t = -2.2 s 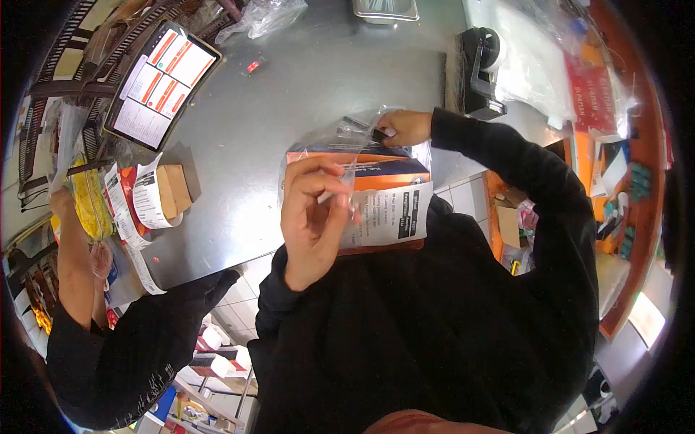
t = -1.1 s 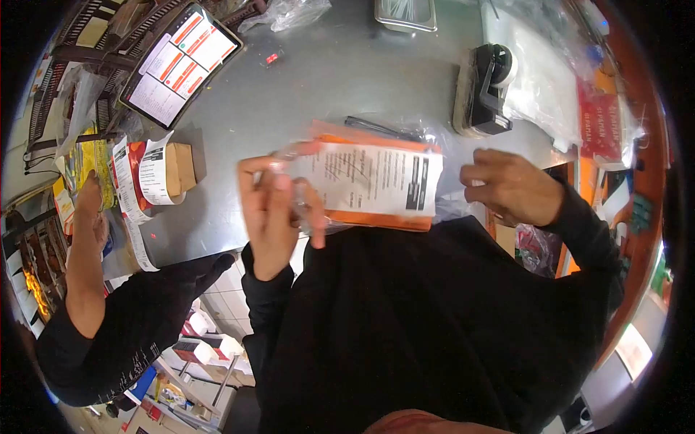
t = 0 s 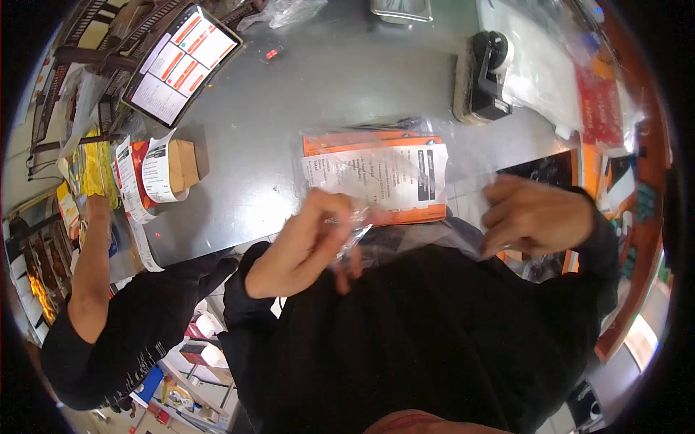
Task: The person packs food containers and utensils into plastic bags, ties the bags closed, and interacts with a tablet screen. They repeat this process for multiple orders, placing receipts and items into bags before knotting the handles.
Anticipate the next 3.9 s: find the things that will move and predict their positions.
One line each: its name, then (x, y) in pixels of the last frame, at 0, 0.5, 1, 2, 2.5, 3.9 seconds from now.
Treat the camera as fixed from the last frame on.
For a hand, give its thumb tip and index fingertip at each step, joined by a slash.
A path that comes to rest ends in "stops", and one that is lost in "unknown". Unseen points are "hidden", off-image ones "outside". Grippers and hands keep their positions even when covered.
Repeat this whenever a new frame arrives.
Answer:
stack of orange food boxes with receipt: (375, 178) (362, 195) (328, 165) (293, 142) (289, 156) (217, 180)
clear plastic bag: (380, 195) (343, 210) (320, 170) (293, 142) (270, 162) (224, 188)
dark slim packet: (386, 126) (359, 138) hidden hidden hidden hidden
left hand: (338, 237)/(334, 226) (216, 310)/(102, 261) (315, 159)/(302, 134) (277, 123)/(273, 111) (262, 167)/(263, 153) (233, 193)/(228, 169)
right hand: (502, 256)/(497, 249) (503, 292)/(513, 269) (333, 175)/(319, 145) outside outside (201, 78)/(190, 76)

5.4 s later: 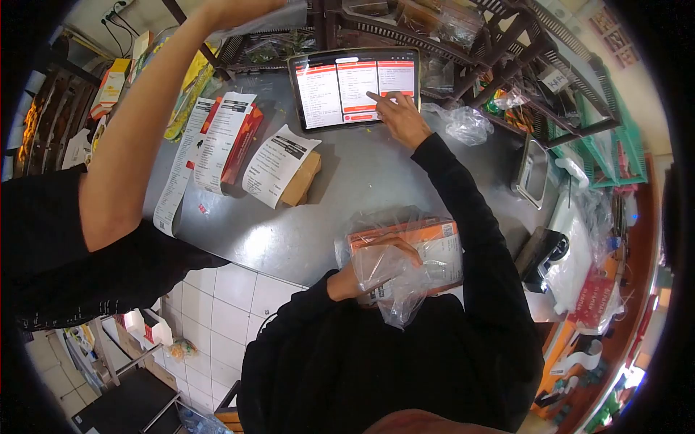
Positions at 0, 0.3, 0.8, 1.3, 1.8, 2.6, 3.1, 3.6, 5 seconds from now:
stack of orange food boxes with receipt: (408, 260) (408, 261) (418, 257) (415, 264) (408, 263) (398, 263) (519, 354) (536, 400) hidden
clear plastic bag: (400, 266) (399, 266) (393, 262) (406, 245) (406, 243) (397, 241) (510, 352) (532, 401) hidden
left hand: (407, 278)/(418, 258) (406, 280)/(415, 260) (408, 262)/(415, 250) (416, 255)/(404, 235) (397, 260)/(392, 243) (330, 256)/(324, 231) (529, 357)/(546, 317) (567, 362)/(569, 361) (535, 393)/(547, 380)
right hand: (383, 117)/(378, 108) (381, 129)/(369, 111) (430, 269)/(432, 261) (409, 284)/(413, 278) (419, 271)/(423, 268) (418, 268)/(437, 251) (551, 390)/(558, 381) (547, 417)/(548, 418) (632, 265)/(634, 257)

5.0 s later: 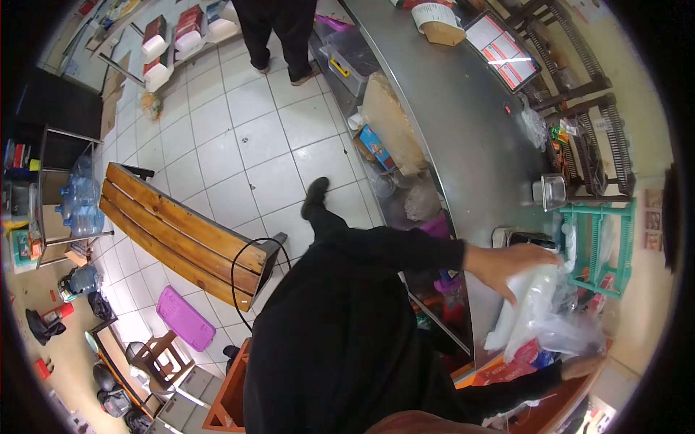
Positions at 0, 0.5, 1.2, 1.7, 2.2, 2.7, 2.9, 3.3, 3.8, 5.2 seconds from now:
clear plastic bag: (567, 331) (451, 155) (479, 127) (474, 137) (472, 106) (482, 129) (489, 123) (516, 80) (498, 70) outside
brown paper food box with receipt: (439, 24) (439, 24) (439, 24) (439, 24) (439, 24) (439, 24) (439, 24) (439, 24) (439, 24) (445, 80)
left hand: (517, 305)/(549, 269) (355, 62)/(396, 64) (423, 83)/(441, 100) (459, 98)/(463, 100) (455, 79)/(456, 77) (458, 87)/(459, 84) (475, 91)/(473, 93) (498, 49)/(505, 53) (464, 39)/(469, 40) outside
right hand: (584, 342)/(588, 338) (549, 142)/(541, 131) (533, 157)/(530, 155) (522, 179)/(521, 179) (459, 102)/(470, 101) (457, 96)/(463, 106) (466, 78)/(459, 88) (523, 91)/(532, 93) (477, 64)/(489, 58) (433, 68)/(439, 44)

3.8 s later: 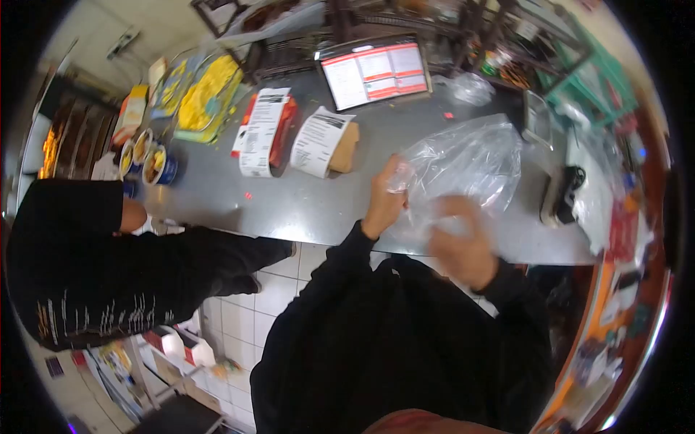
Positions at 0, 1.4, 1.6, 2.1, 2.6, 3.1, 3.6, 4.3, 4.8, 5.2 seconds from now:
clear plastic bag: (458, 174) (429, 182) (553, 159) (519, 157) (523, 153) (504, 150) (533, 162) (534, 154) (556, 148) (495, 144)
brown paper food box with receipt: (325, 143) (419, 215) (456, 206) (495, 175) stops
clear packet of plastic gloves: hidden hidden hidden (555, 109) (571, 112) (574, 109) (517, 95) (533, 85) (477, 140) (477, 140)
left hand: (395, 179)/(395, 168) (378, 178)/(365, 106) (526, 154)/(525, 90) (507, 126)/(470, 97) (517, 124)/(488, 91) (444, 124)/(421, 90) (551, 125)/(528, 86) (537, 94)/(512, 68) (549, 134)/(510, 60) (474, 132)/(427, 77)
right hand: (449, 212)/(447, 186) (413, 240)/(388, 216) (468, 227)/(445, 197) (575, 109)/(577, 108) (595, 108)/(597, 110) (607, 114)/(605, 111) (583, 119)/(577, 114) (587, 106)/(586, 103) (456, 179)/(451, 176) (462, 186)/(438, 175)

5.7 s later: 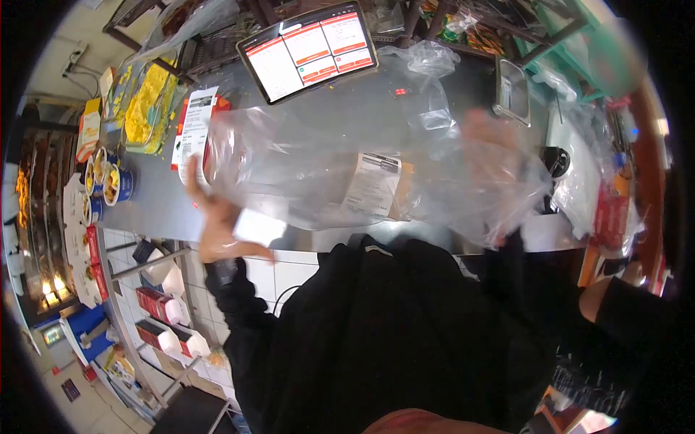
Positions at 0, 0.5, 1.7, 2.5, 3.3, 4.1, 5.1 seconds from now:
clear plastic bag: (369, 184) (383, 181) (379, 185) (367, 192) (263, 200) (280, 234) (297, 230)
brown paper food box with receipt: (380, 187) (385, 201) (375, 197) (388, 195) (320, 200) (325, 195) (332, 190)
left hand: (283, 240)/(216, 138) (357, 178)/(364, 148) (394, 199)/(396, 175) (369, 186)/(367, 175) (279, 192)/(290, 186) (278, 211)/(286, 205) (296, 209)/(295, 199)
right hand: (473, 199)/(488, 157) (381, 186)/(389, 155) (583, 312)/(583, 322) (501, 88)/(500, 87) (429, 49)/(429, 43) (317, 90)/(310, 76) (331, 76)/(328, 69)

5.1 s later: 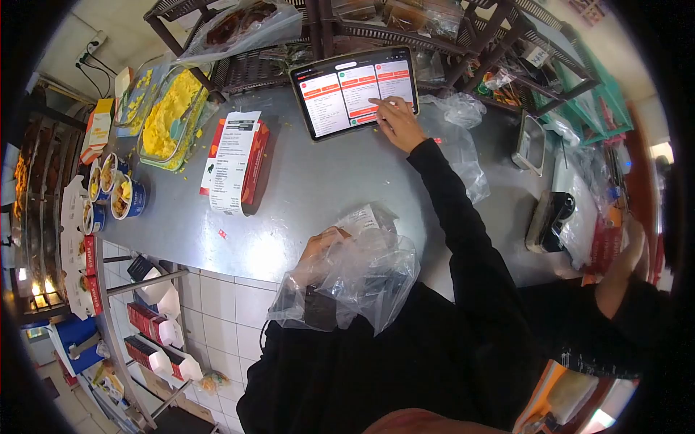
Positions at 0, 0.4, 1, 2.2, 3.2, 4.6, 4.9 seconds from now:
clear plastic bag: (350, 271) (356, 269) (358, 268) (357, 268) (342, 254) (359, 225) (357, 220)
brown paper food box with receipt: (367, 230) (365, 229) (364, 230) (361, 231) (357, 262) (349, 267) (350, 268)
left hand: (351, 251)/(348, 241) (353, 248)/(350, 240) (352, 251)/(351, 244) (349, 253)/(349, 245) (345, 249)/(338, 236) (334, 245)/(323, 235) (337, 248)/(322, 236)
right hand: (384, 121)/(382, 114) (387, 111)/(385, 104) (377, 118)/(375, 113) (355, 141)/(349, 133) (361, 259)/(365, 250) (352, 251)/(355, 248) (350, 251)/(351, 247)

